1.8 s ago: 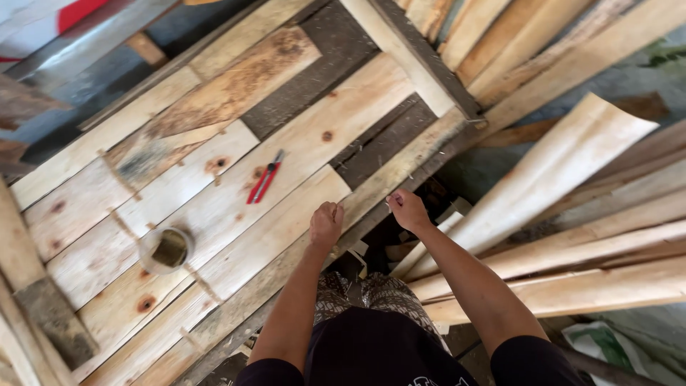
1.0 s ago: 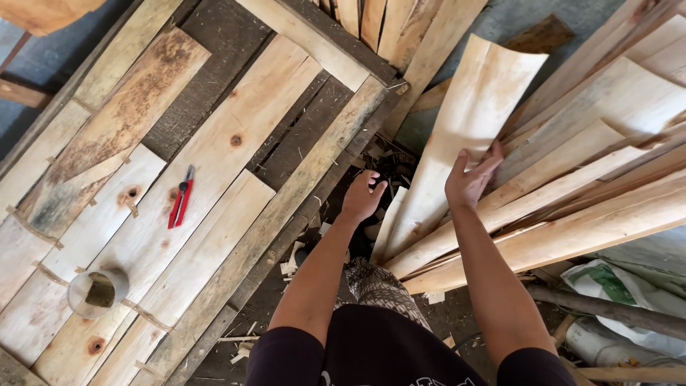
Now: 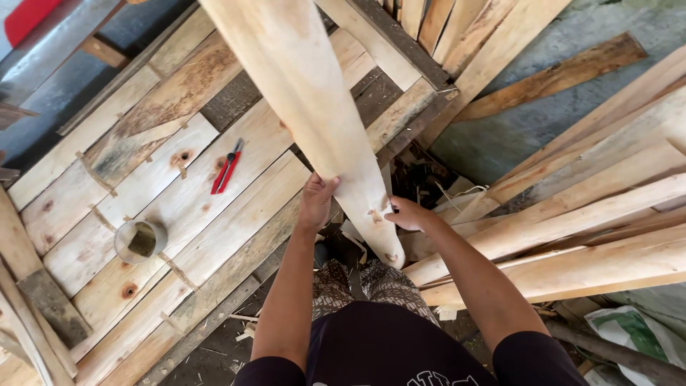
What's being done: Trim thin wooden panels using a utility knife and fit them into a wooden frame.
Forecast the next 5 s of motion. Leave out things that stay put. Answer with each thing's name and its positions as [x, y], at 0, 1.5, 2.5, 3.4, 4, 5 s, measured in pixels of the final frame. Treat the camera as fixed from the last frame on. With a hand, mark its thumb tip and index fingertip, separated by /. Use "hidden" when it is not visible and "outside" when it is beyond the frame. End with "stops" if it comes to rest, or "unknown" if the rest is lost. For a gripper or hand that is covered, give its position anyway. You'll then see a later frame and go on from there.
long pale wood veneer panel: [311, 102] [136, 205] [116, 235] [122, 271] [146, 272] [147, 285]
left hand: [337, 178]/[337, 167] [237, 232]/[236, 225] [207, 238]/[214, 226] [178, 255]/[179, 245] [183, 253]/[214, 250] [161, 239]/[154, 244]
right hand: [386, 216]/[386, 200] [279, 202]/[280, 201] [217, 209]/[212, 190] [236, 225]/[229, 194] [247, 226]/[239, 195] [238, 218]/[233, 193]

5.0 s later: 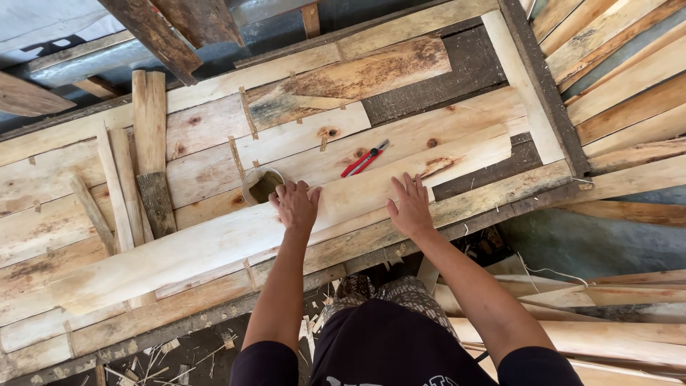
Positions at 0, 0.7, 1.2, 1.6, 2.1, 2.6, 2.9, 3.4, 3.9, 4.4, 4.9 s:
long pale wood veneer panel: [287, 222] [309, 208] [311, 206] [299, 213] [299, 211] [297, 212] [315, 204] [354, 181] [361, 174] [375, 174] [367, 170]
red utility knife: [363, 160] [363, 160] [358, 161] [361, 158] [385, 127] [318, 184] [326, 178] [358, 154] [360, 146] [358, 179] [329, 189]
left hand: [319, 188]/[305, 190] [326, 181]/[304, 172] [304, 184]/[285, 182] [290, 186]/[275, 189] [287, 202]/[279, 193] [278, 201]/[260, 208] [288, 196]/[273, 195] [303, 192]/[294, 176] [307, 196]/[291, 177] [309, 201]/[295, 178] [312, 200]/[294, 174]
right hand: [389, 202]/[395, 178] [377, 173]/[378, 155] [356, 168]/[356, 146] [347, 158]/[353, 143] [363, 141]/[366, 133] [306, 184]/[311, 179] [305, 179]/[322, 176] [340, 156]/[355, 151] [345, 150]/[356, 142] [345, 181]/[356, 185] [322, 194]/[325, 188]

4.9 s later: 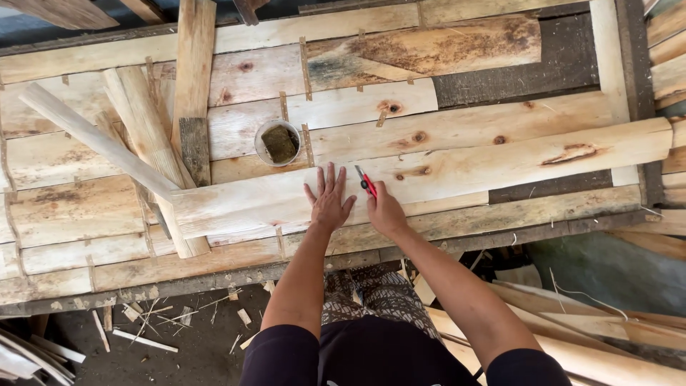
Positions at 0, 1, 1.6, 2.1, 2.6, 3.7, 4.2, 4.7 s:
red utility knife: [367, 183] [365, 180] [356, 178] [355, 179] [355, 181] [355, 199] [356, 214] [359, 229]
right hand: [369, 195]/[373, 189] [369, 194]/[370, 178] [359, 203]/[365, 175] [352, 201]/[366, 174] [354, 204]/[366, 177] [356, 222]/[365, 193] [356, 238]/[368, 209] [359, 253]/[369, 225]

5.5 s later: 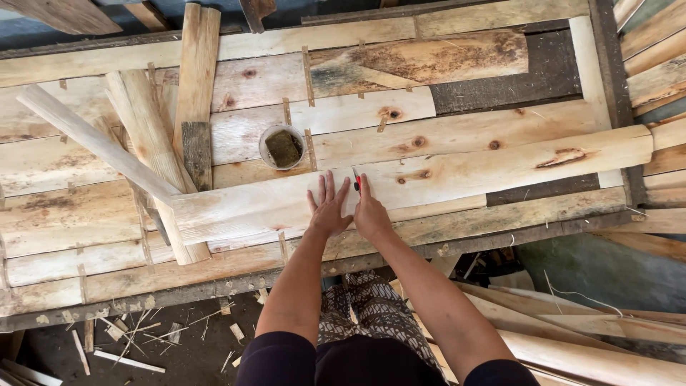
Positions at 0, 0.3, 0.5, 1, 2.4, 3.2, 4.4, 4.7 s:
red utility knife: [357, 183] [358, 181] [358, 181] [359, 188] [363, 234] [356, 183] [361, 222] [362, 232]
right hand: [359, 203]/[368, 174] [359, 201]/[367, 171] [358, 202]/[368, 172] [360, 211]/[369, 181] [365, 257]/[376, 229] [357, 204]/[366, 175] [359, 246]/[371, 218] [362, 256]/[373, 227]

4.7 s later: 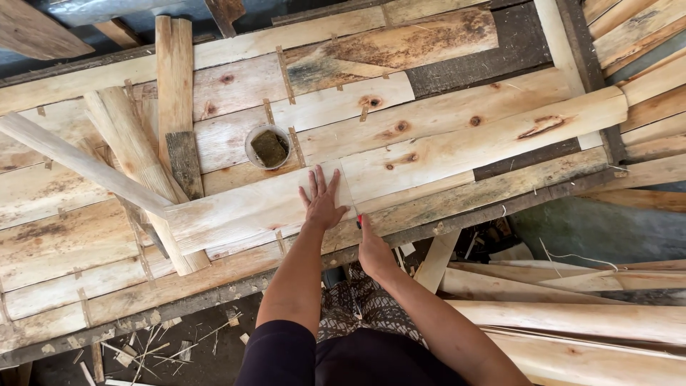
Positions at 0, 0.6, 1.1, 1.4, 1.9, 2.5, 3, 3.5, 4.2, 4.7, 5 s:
long pale wood veneer panel: [403, 166] [405, 164] [404, 165] [404, 165] [403, 165] [484, 147] [490, 141] [487, 147] [482, 154] stops
short pale wood veneer piece: hidden hidden hidden hidden hidden [259, 207] [262, 210] [307, 225] [365, 168] [360, 141] [353, 132]
red utility knife: [359, 220] [351, 180] [345, 172] [346, 174] [358, 211] [376, 188] [378, 167] [379, 169] [393, 172] [380, 183] [368, 173]
left hand: [348, 212]/[336, 170] [348, 211]/[338, 170] [346, 208]/[337, 171] [348, 203]/[337, 170] [348, 211]/[337, 170] [342, 195]/[330, 171] [343, 192]/[313, 160] [345, 158]/[333, 164] [325, 131]/[333, 138] [338, 140]/[339, 138] [331, 134]/[333, 133]
right hand: [362, 243]/[369, 214] [353, 199]/[359, 170] [348, 191]/[354, 163] [349, 194]/[355, 166] [361, 235]/[368, 204] [380, 206]/[383, 198] [383, 180]/[384, 173] [382, 179]/[385, 169] [386, 171]/[382, 171] [383, 160]/[380, 157] [369, 183]/[368, 167]

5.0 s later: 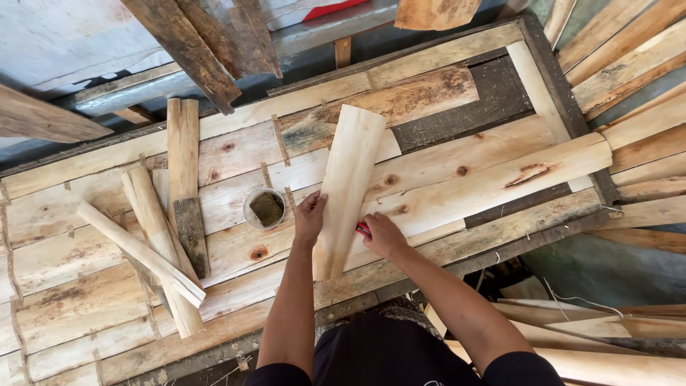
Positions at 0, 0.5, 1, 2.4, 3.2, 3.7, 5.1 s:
short pale wood veneer piece: [346, 191] [358, 179] [385, 177] [454, 143] [411, 126] [425, 138] [444, 148]
red utility knife: [363, 228] [391, 197] [419, 174] [487, 125] [503, 123] [500, 124] [495, 141]
left hand: [325, 195]/[328, 193] [335, 186]/[342, 182] [367, 176]/[373, 172] [436, 136]/[437, 132] [393, 142]/[398, 145] [419, 142]/[415, 151] [425, 137]/[430, 143]
right hand: [365, 238]/[364, 222] [393, 194]/[386, 198] [409, 164]/[405, 164] [480, 129]/[476, 134] [487, 124]/[486, 120] [488, 127]/[485, 125] [485, 140]/[480, 138]

